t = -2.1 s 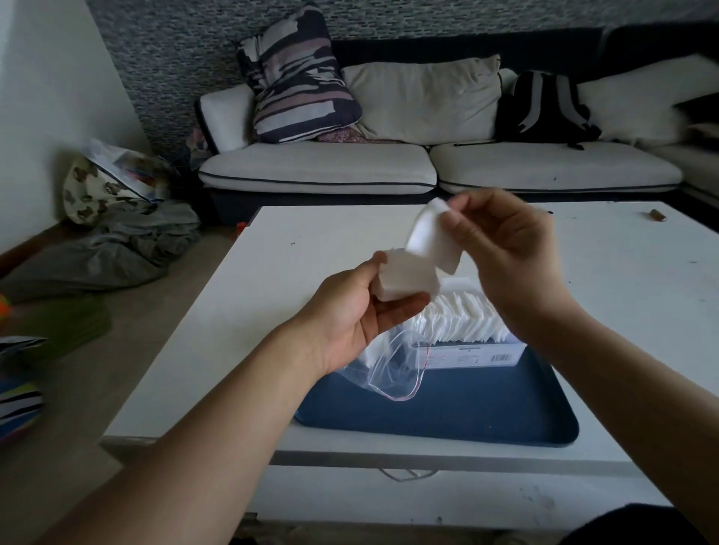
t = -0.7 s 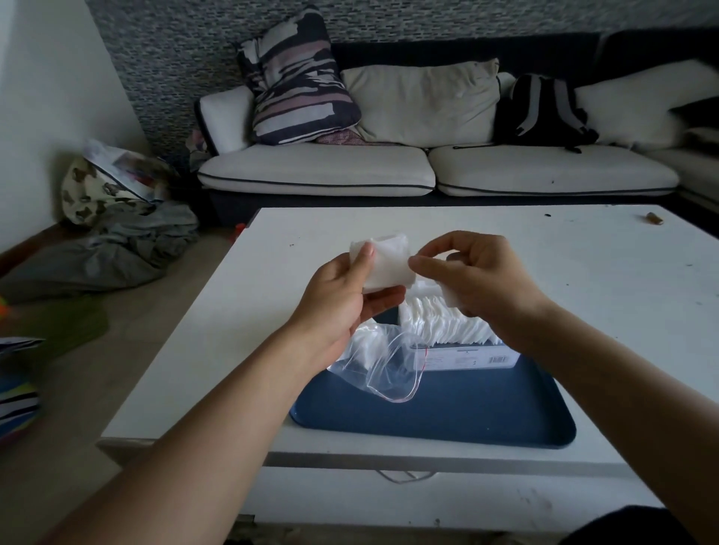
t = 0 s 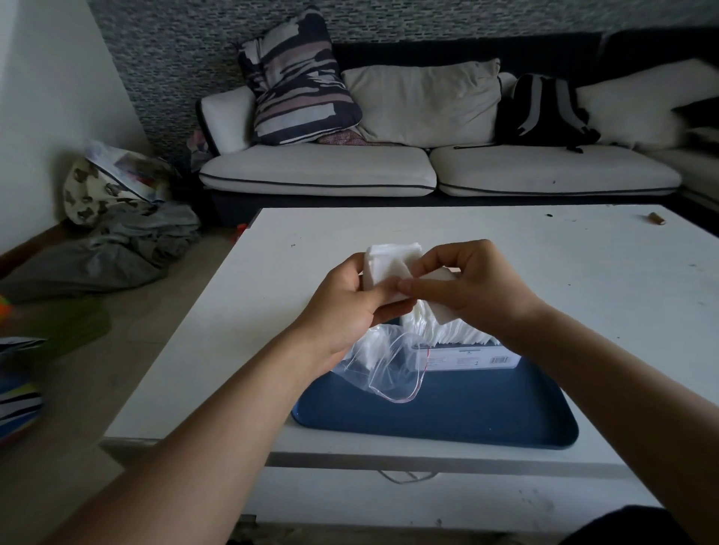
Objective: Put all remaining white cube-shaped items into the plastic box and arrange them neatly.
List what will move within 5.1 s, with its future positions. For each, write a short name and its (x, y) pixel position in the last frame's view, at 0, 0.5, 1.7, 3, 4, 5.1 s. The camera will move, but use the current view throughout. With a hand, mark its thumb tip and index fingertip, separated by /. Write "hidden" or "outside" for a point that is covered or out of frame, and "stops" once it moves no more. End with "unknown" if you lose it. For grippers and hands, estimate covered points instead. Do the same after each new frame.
stack of white square pads: (395, 271) (399, 278) (413, 291) (412, 288) (418, 278) (504, 286)
left hand: (403, 282)/(404, 265) (403, 292)/(407, 274) (381, 266)/(407, 286) (389, 276)/(411, 285) (421, 262)/(426, 265) (481, 263)/(458, 272)
right hand: (397, 284)/(412, 288) (412, 275)/(421, 257) (418, 282)/(421, 259) (407, 270)/(420, 245) (431, 233)/(420, 230) (481, 288)/(494, 288)

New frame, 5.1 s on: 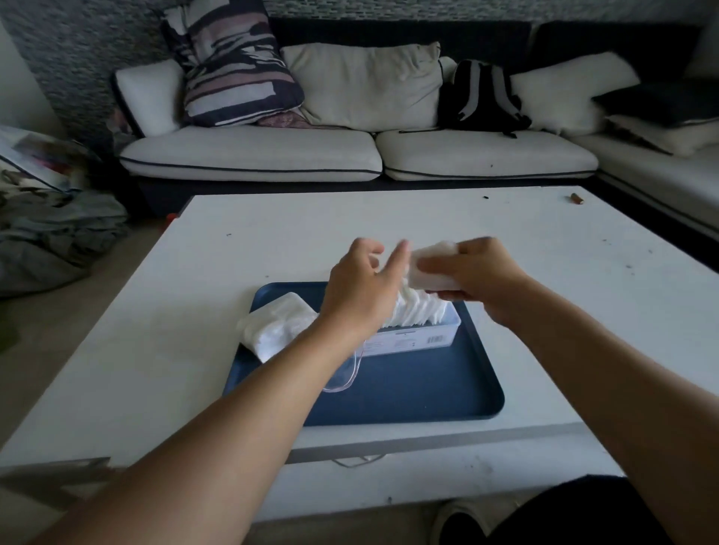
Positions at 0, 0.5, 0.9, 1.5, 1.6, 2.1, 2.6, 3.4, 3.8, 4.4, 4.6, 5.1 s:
clear zip bag: (290, 334) (290, 334) (290, 334) (290, 334) (290, 334) (265, 333) (256, 344) (272, 334) (253, 327) stops
white plastic box with lid: (410, 323) (401, 317) (398, 322) (387, 328) (361, 328) (361, 328) (361, 328) (361, 328) (361, 328) (361, 328) (361, 328) (401, 321)
stack of white square pads: hidden hidden hidden hidden hidden hidden (300, 344) (341, 289) (337, 279) (342, 294) (357, 290) (420, 314)
left hand: (407, 244)/(388, 255) (377, 346)/(374, 344) (357, 344)/(369, 351) (368, 341)/(367, 299) (319, 301)/(319, 286) (283, 340)/(271, 318) (259, 341)/(266, 337) (285, 279)/(274, 262) (289, 218)/(325, 231) (313, 237)/(341, 254) (320, 228)/(346, 248) (402, 341)/(399, 315)
right hand: (411, 270)/(424, 269) (426, 322)/(443, 310) (430, 324)/(475, 298) (388, 305)/(424, 269) (364, 293)/(371, 290) (324, 342)/(310, 332) (310, 350)/(293, 337) (341, 285)/(332, 274) (332, 241)/(312, 256) (321, 245)/(311, 275) (336, 257)/(330, 275) (409, 308)/(429, 311)

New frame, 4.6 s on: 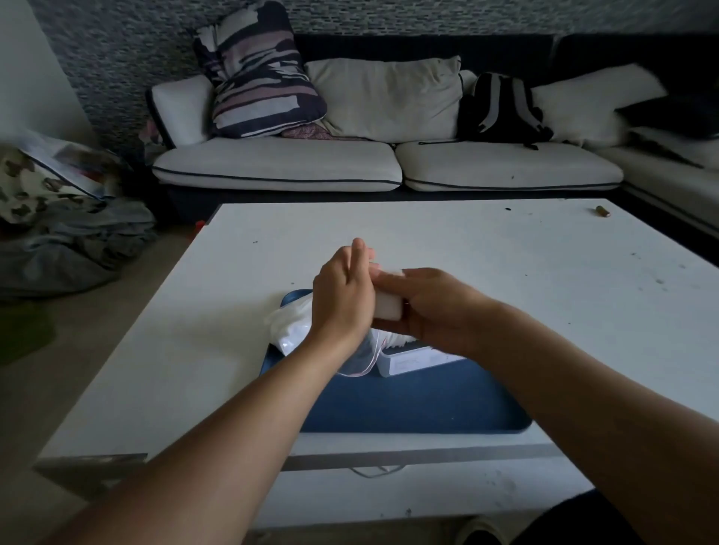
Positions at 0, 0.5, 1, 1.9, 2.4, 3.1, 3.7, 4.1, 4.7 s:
clear zip bag: (299, 326) (299, 326) (299, 326) (299, 326) (299, 326) (305, 342) (311, 347) (317, 339) (360, 353)
white plastic box with lid: (413, 351) (434, 330) (424, 333) (421, 327) (416, 335) stops
stack of white square pads: (388, 299) (446, 324) hidden hidden hidden hidden hidden hidden hidden
stack of white square pads: hidden hidden hidden hidden hidden hidden (310, 349) (334, 346) (380, 294)
left hand: (354, 238)/(376, 258) (430, 351)/(427, 324) (417, 374)/(408, 357) (419, 373)/(408, 354) (303, 263)/(305, 269) (280, 323)/(281, 329) (287, 319)/(284, 327) (274, 311)/(268, 325) (377, 235)/(397, 287)
right hand: (369, 266)/(361, 284) (436, 319)/(455, 321) (451, 332)/(456, 317) (427, 316)/(435, 327) (369, 353)/(354, 362) (320, 356)/(318, 346) (308, 363)/(311, 346) (338, 352)/(341, 348) (397, 298)/(379, 293)

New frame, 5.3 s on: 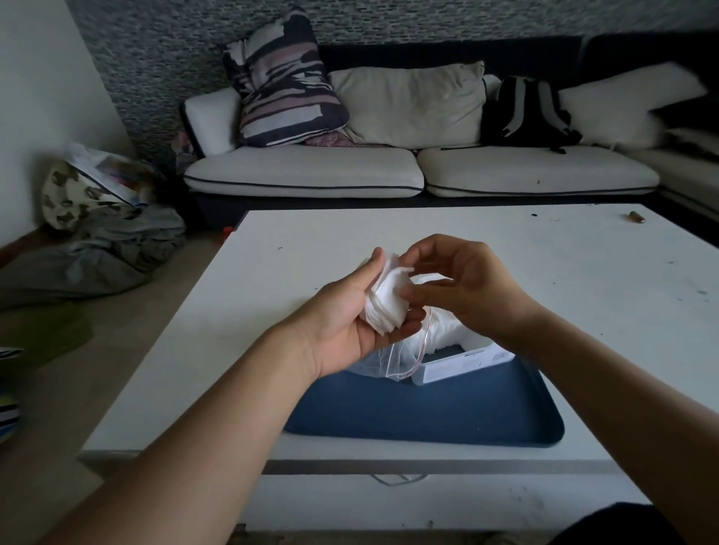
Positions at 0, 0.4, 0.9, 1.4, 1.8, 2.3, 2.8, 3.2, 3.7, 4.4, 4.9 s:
stack of white square pads: (388, 297) (395, 286) (394, 301) (394, 299) (393, 315) (391, 307) (402, 282) (400, 287) (424, 307) (453, 338) hidden
left hand: (386, 249)/(421, 277) (382, 252)/(413, 287) (385, 257)/(422, 285) (383, 259)/(417, 292) (386, 268)/(426, 306) (337, 226)/(430, 282) (360, 221)/(412, 248) (357, 221)/(416, 250) (382, 224)/(433, 258) (435, 385)/(426, 369) (442, 382)/(430, 373)
right hand: (403, 292)/(404, 264) (429, 266)/(420, 257) (410, 292)/(400, 270) (417, 290)/(409, 279) (406, 311)/(390, 271) (398, 316)/(380, 307) (400, 301)/(385, 280) (386, 308)/(387, 278) (399, 299)/(392, 298) (455, 352)/(470, 337) (460, 299)/(458, 308)

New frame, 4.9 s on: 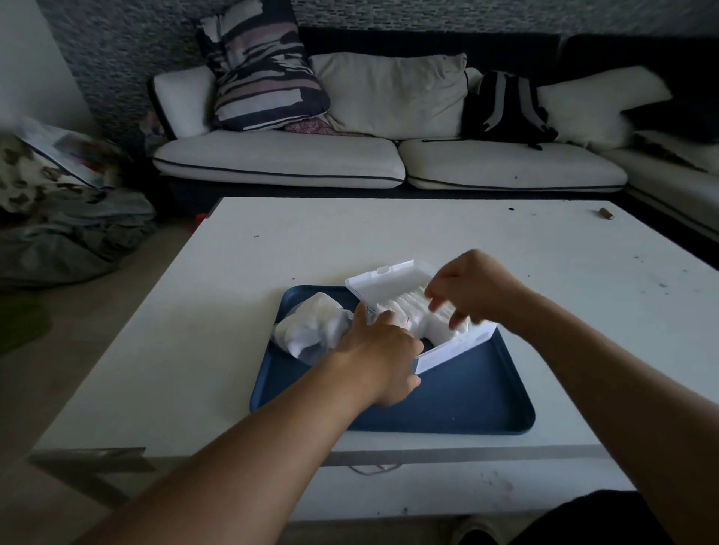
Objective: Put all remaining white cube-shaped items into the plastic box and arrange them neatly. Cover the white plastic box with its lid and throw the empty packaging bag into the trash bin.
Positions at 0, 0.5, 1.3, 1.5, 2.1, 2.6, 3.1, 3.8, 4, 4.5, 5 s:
clear zip bag: (315, 329) (315, 329) (321, 331) (337, 328) (341, 326) (340, 323) (339, 338) (365, 358) stops
stack of white square pads: hidden hidden hidden (315, 331) (323, 328) (343, 317) (415, 281) (367, 265) (361, 271) (391, 310) (375, 280)
left hand: (418, 373)/(407, 364) (427, 354)/(423, 339) (290, 317)/(291, 322) (298, 318)/(302, 320) (304, 304)/(310, 308) (274, 301)/(290, 298) (286, 288)/(263, 292) (361, 233)/(381, 242) (347, 234)/(386, 246) (403, 253)/(436, 276) (394, 250)/(411, 261)
right hand: (438, 290)/(435, 299) (432, 327)/(430, 339) (323, 344)/(320, 323) (339, 334)/(320, 311) (317, 344)/(311, 333) (344, 337)/(348, 314) (407, 295)/(392, 273) (357, 284)/(357, 227) (364, 249)/(354, 224) (397, 237)/(366, 253) (363, 315)/(362, 267)

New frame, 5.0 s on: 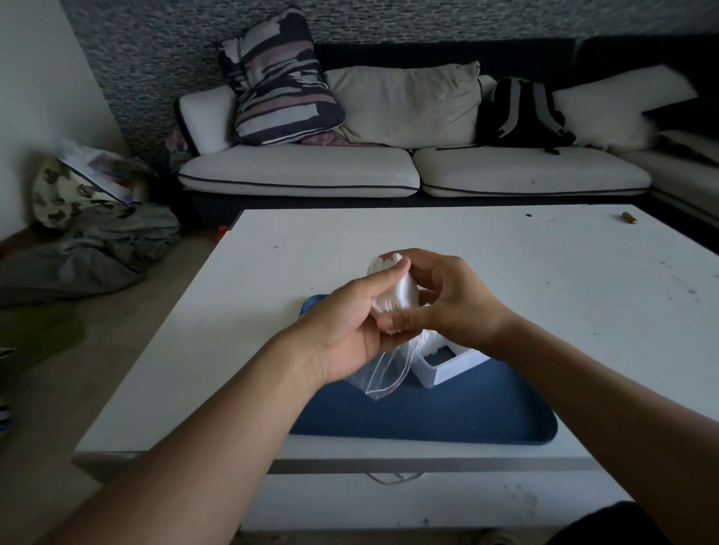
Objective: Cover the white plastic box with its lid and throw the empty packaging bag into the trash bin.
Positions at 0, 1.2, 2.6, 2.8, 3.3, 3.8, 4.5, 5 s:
clear zip bag: (380, 369) (380, 369) (380, 369) (380, 369) (348, 341) (356, 344) (364, 339) (390, 347)
white plastic box with lid: (447, 354) (447, 354) (449, 339) stops
stack of white square pads: hidden hidden hidden hidden hidden (347, 344) (415, 294) (386, 283)
left hand: (411, 261)/(428, 271) (335, 229)/(389, 250) (437, 389)/(436, 375) (427, 335)/(432, 326) (314, 316)/(316, 330) (338, 318)/(339, 321) (336, 317)/(321, 335) (360, 232)/(386, 244)
right hand: (382, 324)/(380, 277) (381, 297)/(374, 290) (457, 360)/(456, 369) (436, 332)/(436, 344) (369, 346)/(341, 326) (346, 364)/(361, 348) (414, 293)/(408, 266) (379, 265)/(366, 259)

